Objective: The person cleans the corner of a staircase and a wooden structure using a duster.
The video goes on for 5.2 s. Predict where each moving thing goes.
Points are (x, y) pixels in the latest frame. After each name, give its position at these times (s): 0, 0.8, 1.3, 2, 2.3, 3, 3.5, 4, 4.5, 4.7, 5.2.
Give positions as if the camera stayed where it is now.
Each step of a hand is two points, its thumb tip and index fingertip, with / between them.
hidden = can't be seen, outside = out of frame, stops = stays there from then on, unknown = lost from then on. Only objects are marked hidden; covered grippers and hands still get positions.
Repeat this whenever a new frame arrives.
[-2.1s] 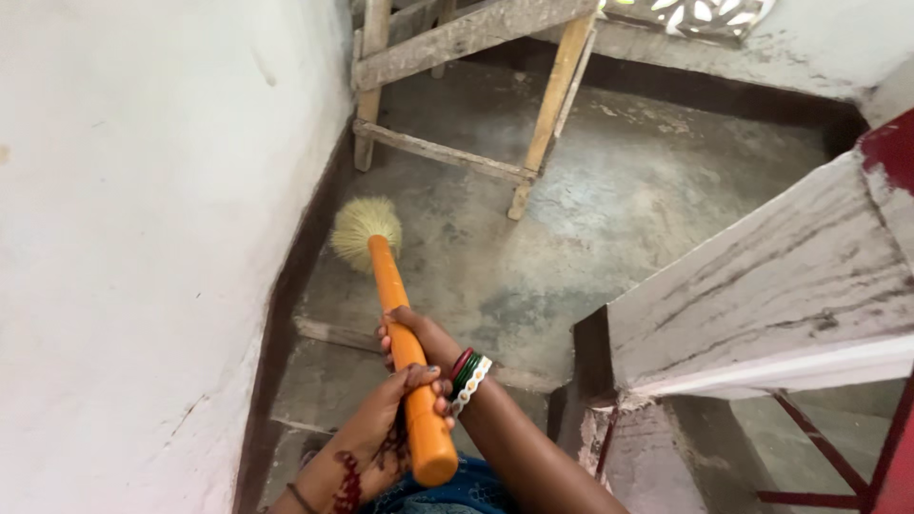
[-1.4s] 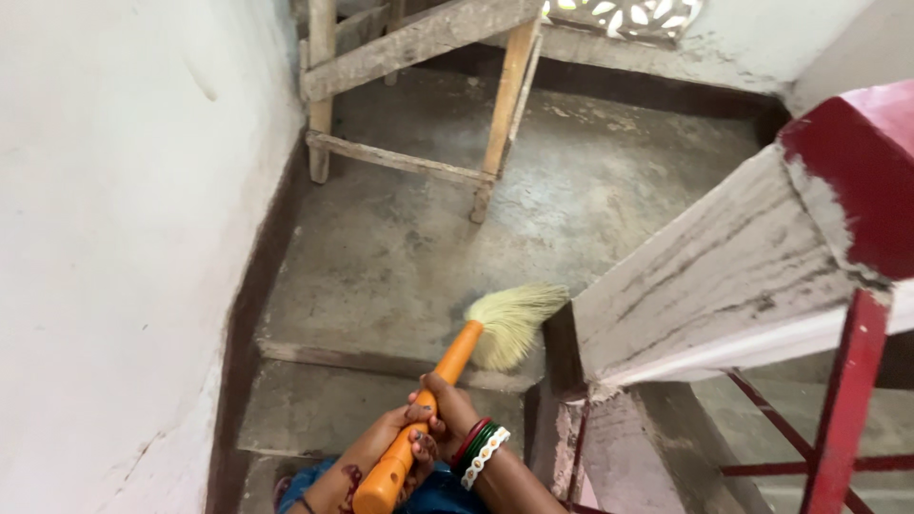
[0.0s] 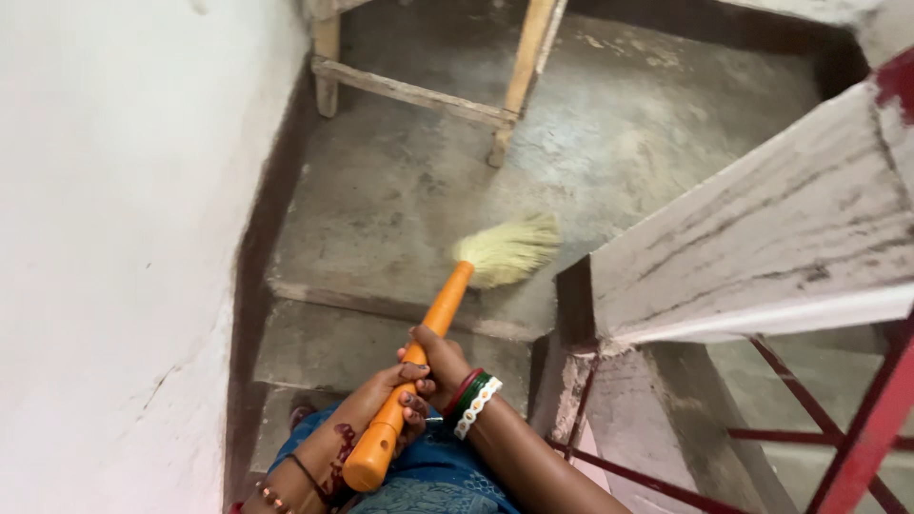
orange-handled broom with pale yellow bristles: (448, 297) (443, 271) (456, 304) (416, 247) (484, 284) (373, 241) (478, 332) (395, 290) (470, 267) (480, 302) (318, 273)
left hand: (423, 370)/(414, 387) (437, 358)/(430, 369) (436, 365)/(431, 376) (415, 332)/(413, 339) (440, 311)/(441, 327) (401, 299)/(403, 310) (434, 369)/(432, 387) (403, 347)/(408, 360) (452, 339)/(442, 353) (431, 350)/(418, 366) (273, 338)/(281, 360)
right hand: (418, 328)/(413, 344) (419, 306)/(410, 328) (425, 325)/(416, 348) (397, 282)/(391, 312) (453, 288)/(438, 305) (368, 259)/(366, 283) (448, 329)/(431, 349) (379, 310)/(377, 337) (444, 289)/(432, 307) (446, 307)/(429, 324) (291, 299)/(284, 319)

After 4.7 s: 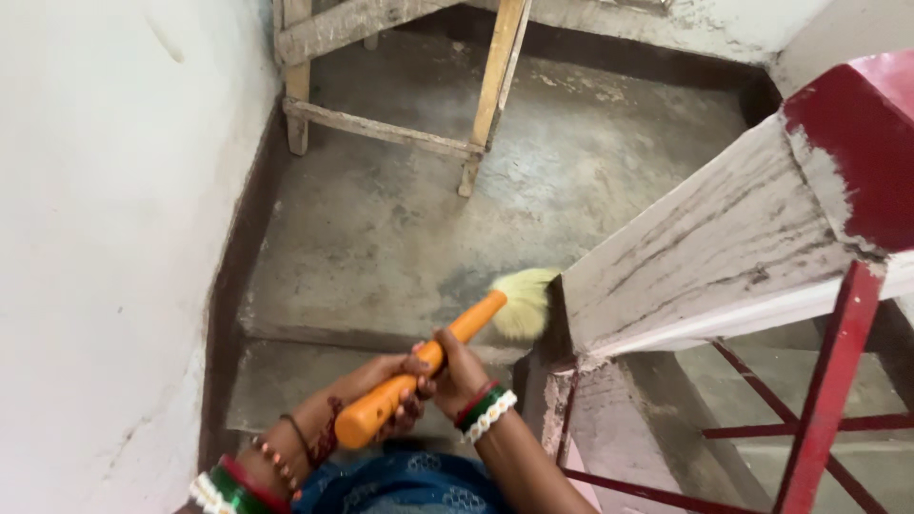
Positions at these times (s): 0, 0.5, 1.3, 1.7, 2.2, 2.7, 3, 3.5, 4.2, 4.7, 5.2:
orange-handled broom with pale yellow bristles: (471, 320) (313, 297) (382, 329) (324, 306) (314, 257) (395, 339) (351, 319) (335, 262) (372, 313) (311, 251) (415, 313)
left hand: (426, 369)/(414, 385) (271, 362)/(278, 384) (296, 368)/(290, 385) (260, 365)/(260, 389) (308, 358)/(313, 371) (346, 385)/(339, 403) (305, 386)/(303, 405) (326, 363)/(332, 375) (332, 380)/(327, 393) (334, 336)/(335, 347) (375, 367)/(364, 381)
right hand: (438, 327)/(422, 344) (284, 324)/(278, 344) (343, 340)/(332, 349) (290, 328)/(282, 346) (301, 301)/(291, 320) (367, 350)/(349, 374) (319, 345)/(311, 368) (321, 310)/(312, 326) (342, 339)/(332, 360) (312, 294)/(307, 312) (389, 332)/(376, 349)

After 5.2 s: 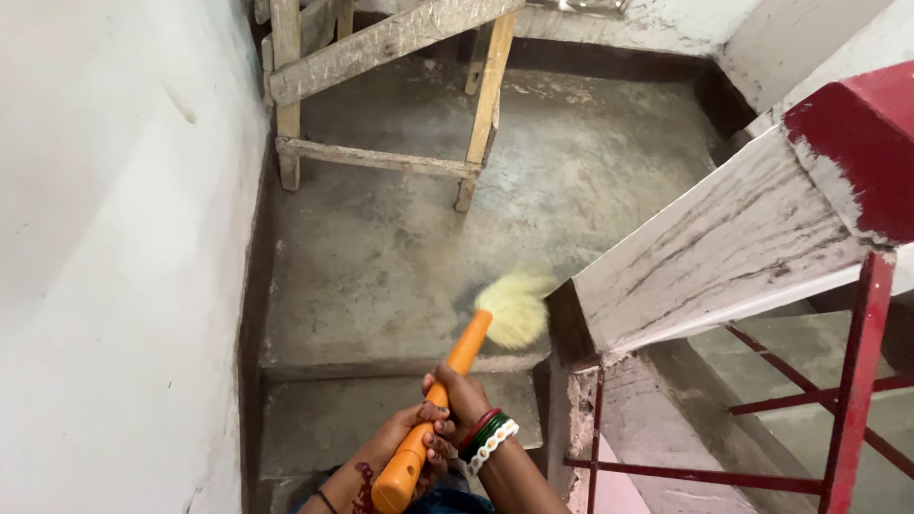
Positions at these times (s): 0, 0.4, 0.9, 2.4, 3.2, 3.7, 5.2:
orange-handled broom with pale yellow bristles: (467, 344) (416, 350) (380, 306) (411, 258) (382, 291) (435, 291) (484, 333)
left hand: (443, 406)/(435, 423) (400, 425)/(396, 444) (425, 405)/(420, 417) (433, 324)/(430, 332) (397, 350)/(395, 362) (456, 381)/(455, 384) (469, 398)/(464, 405)
right hand: (440, 365)/(430, 384) (389, 385)/(387, 401) (383, 359)/(381, 366) (399, 279)/(396, 306) (365, 315)/(365, 332) (424, 321)/(419, 333) (459, 352)/(458, 356)

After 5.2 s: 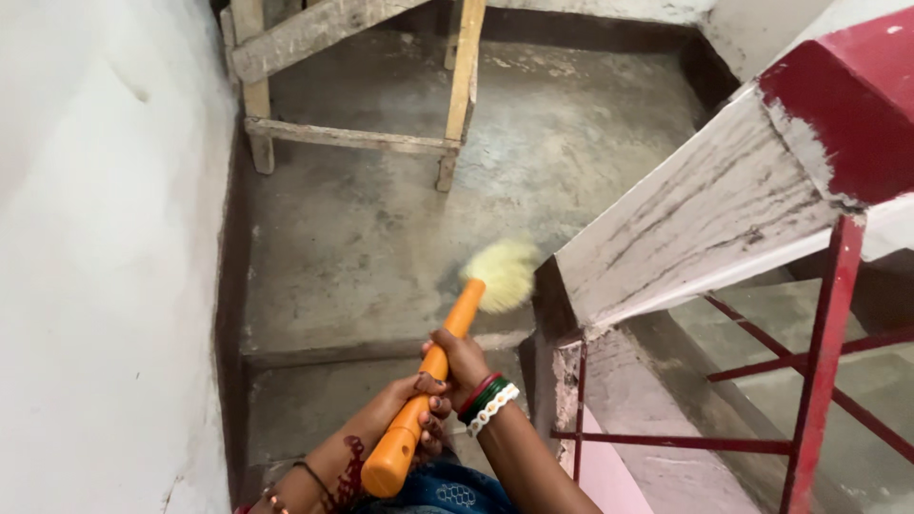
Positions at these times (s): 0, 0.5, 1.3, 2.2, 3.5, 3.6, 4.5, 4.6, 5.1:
orange-handled broom with pale yellow bristles: (461, 313) (356, 339) (448, 301) (324, 277) (340, 281) (355, 271) (354, 327) (332, 315) (407, 285)
left hand: (445, 380)/(441, 388) (336, 431)/(344, 438) (413, 386)/(425, 386) (364, 369)/(373, 377) (369, 363)/(374, 375) (375, 361)/(379, 370) (338, 407)/(340, 427) (338, 394)/(344, 413) (401, 364)/(396, 380)
right hand: (437, 333)/(437, 337) (330, 369)/(333, 381) (424, 325)/(425, 325) (323, 301)/(318, 315) (334, 308)/(338, 296) (348, 307)/(362, 281) (325, 365)/(326, 346) (312, 355)/(309, 338) (385, 318)/(387, 300)

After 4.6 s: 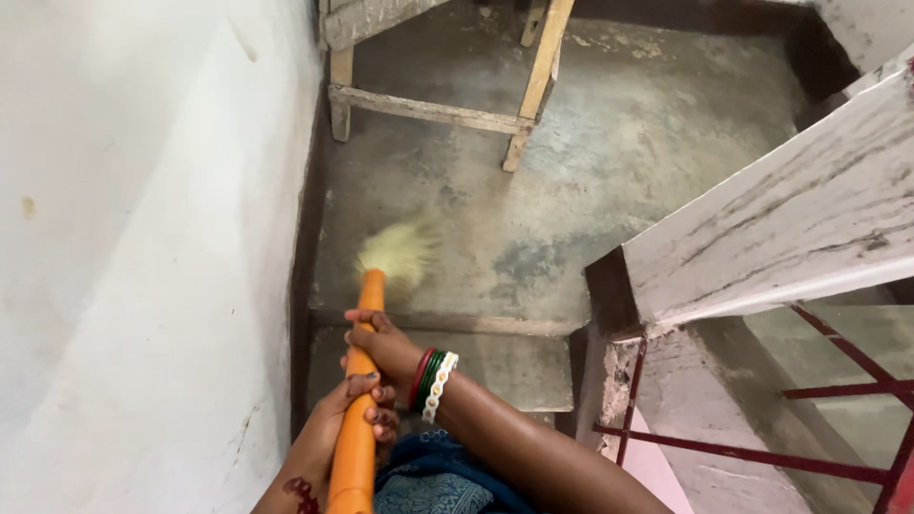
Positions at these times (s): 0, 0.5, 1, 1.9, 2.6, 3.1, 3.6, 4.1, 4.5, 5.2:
orange-handled broom with pale yellow bristles: (371, 297) (446, 273) (450, 324) (479, 261) (381, 287) (445, 275) (486, 292) (415, 243) (450, 287) (507, 280)
left hand: (373, 374)/(378, 394) (436, 350)/(430, 366) (414, 385)/(407, 402) (461, 335)/(454, 350) (388, 350)/(388, 369) (447, 359)/(443, 371) (471, 344)/(466, 357) (487, 303)/(499, 313) (522, 317)/(545, 330) (494, 347)/(501, 361)
right hand: (349, 335)/(347, 319) (422, 305)/(424, 287) (414, 348)/(419, 334) (449, 289)/(451, 274) (364, 321)/(362, 310) (430, 312)/(425, 295) (462, 315)/(458, 303) (431, 287)/(410, 280) (476, 316)/(461, 310) (489, 299)/(487, 293)

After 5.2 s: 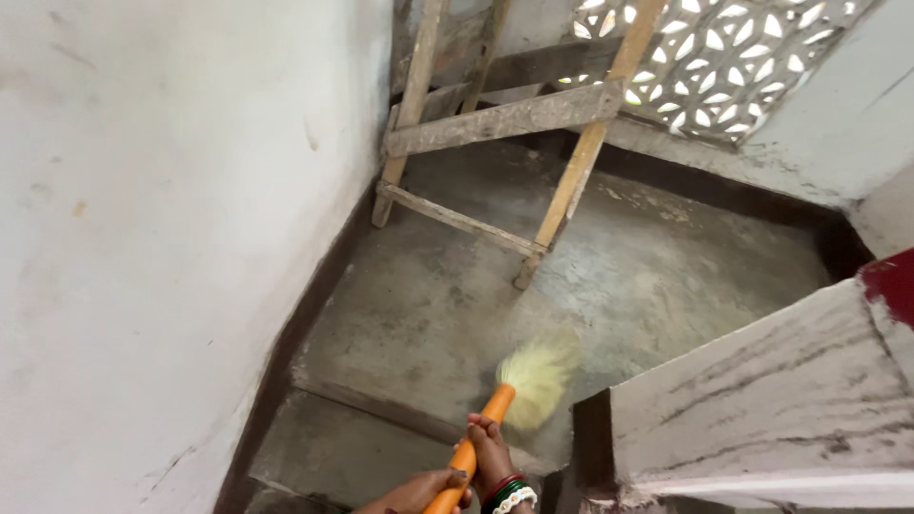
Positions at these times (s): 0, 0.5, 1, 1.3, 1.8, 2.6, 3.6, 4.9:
orange-handled broom with pale yellow bristles: (494, 410) (403, 369) (456, 385) (472, 459) (418, 394) (419, 438) (438, 447) (490, 414)
left hand: (461, 479)/(464, 498) (409, 445)/(419, 463) (425, 488)/(423, 494) outside (423, 482)/(420, 496) (360, 499)/outside (365, 493)/outside (457, 460)/(443, 478)
right hand: (472, 424)/(472, 416) (390, 400)/(385, 392) (429, 417)/(425, 408) (436, 465)/(436, 457) (406, 420)/(401, 406) (383, 449)/(383, 437) (392, 445)/(391, 437) (447, 412)/(463, 394)

